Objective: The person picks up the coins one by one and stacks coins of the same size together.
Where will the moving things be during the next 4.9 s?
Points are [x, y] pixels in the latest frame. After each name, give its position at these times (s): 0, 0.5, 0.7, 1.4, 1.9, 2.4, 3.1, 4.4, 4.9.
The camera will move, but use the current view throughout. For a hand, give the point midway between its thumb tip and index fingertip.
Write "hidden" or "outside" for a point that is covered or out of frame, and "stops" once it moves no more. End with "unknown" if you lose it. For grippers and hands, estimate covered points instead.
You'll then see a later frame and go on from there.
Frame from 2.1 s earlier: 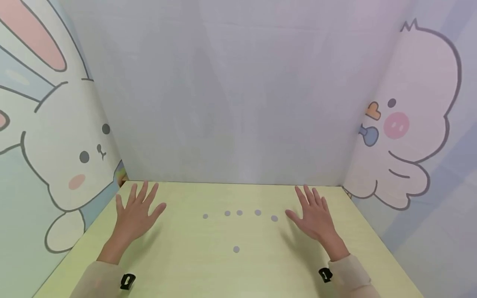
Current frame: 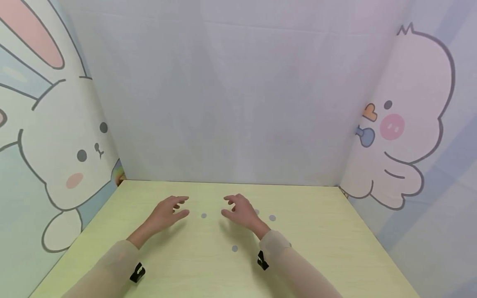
small silver coin: [203, 215] [203, 215] [203, 215] [203, 215] [203, 216] [204, 218] [204, 220] [198, 232] [195, 238]
left hand: [186, 207] [191, 214] [194, 217] [198, 218] [199, 219] [199, 220] [199, 223] [194, 235] [191, 241]
right hand: [222, 208] [214, 215] [211, 216] [207, 218] [205, 219] [204, 220] [203, 223] [198, 236] [196, 242]

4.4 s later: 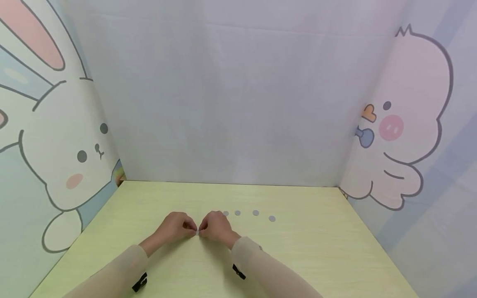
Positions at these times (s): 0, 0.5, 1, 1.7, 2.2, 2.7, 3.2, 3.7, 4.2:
small silver coin: [198, 233] [195, 238] [192, 243] [188, 248] stops
left hand: [194, 236] [191, 242] [189, 247] [184, 252] stops
right hand: [198, 237] [195, 243] [193, 247] [188, 253] [187, 253] [186, 253] [208, 239] [229, 241] [234, 248]

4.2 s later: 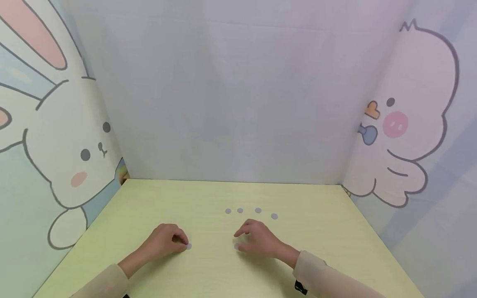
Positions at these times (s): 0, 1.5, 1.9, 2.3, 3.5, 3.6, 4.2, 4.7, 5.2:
small silver coin: [237, 246] [236, 246] [237, 246] [236, 246] [236, 245] [236, 245] [230, 243] [219, 242] [203, 243]
right hand: [236, 246] [235, 250] [235, 250] [235, 250] [236, 249] [236, 249] [230, 247] [219, 244] [203, 247]

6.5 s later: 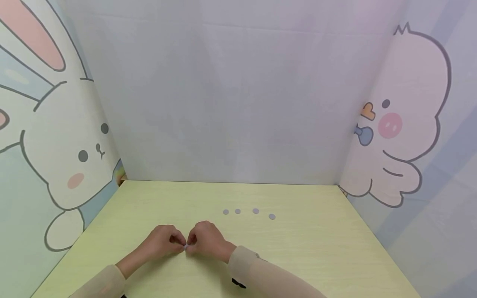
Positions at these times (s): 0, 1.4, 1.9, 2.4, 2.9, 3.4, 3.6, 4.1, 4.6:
right hand: [185, 251] [187, 252] [186, 252] [186, 252] [186, 252] [186, 252] [186, 253] [188, 252] [199, 247]

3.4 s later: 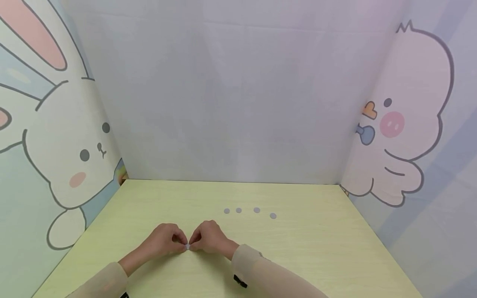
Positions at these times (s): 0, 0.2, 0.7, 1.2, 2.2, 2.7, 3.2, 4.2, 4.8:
right hand: [187, 251] [187, 252] [189, 251] [200, 246] [226, 221] [228, 215] [226, 213] [225, 217] [227, 223]

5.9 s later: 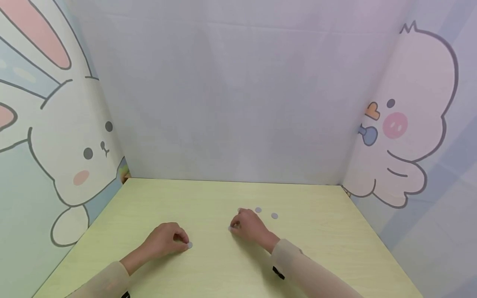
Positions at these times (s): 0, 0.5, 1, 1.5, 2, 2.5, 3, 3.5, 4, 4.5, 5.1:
silver coin: [230, 228] [231, 232] [231, 237] [228, 242] stops
left hand: [185, 251] [185, 251] [185, 251] [185, 251] [186, 250] [186, 251] [186, 251] [185, 250] [185, 250] [185, 249] [198, 240]
right hand: [229, 231] [231, 235] [231, 240] [229, 245] stops

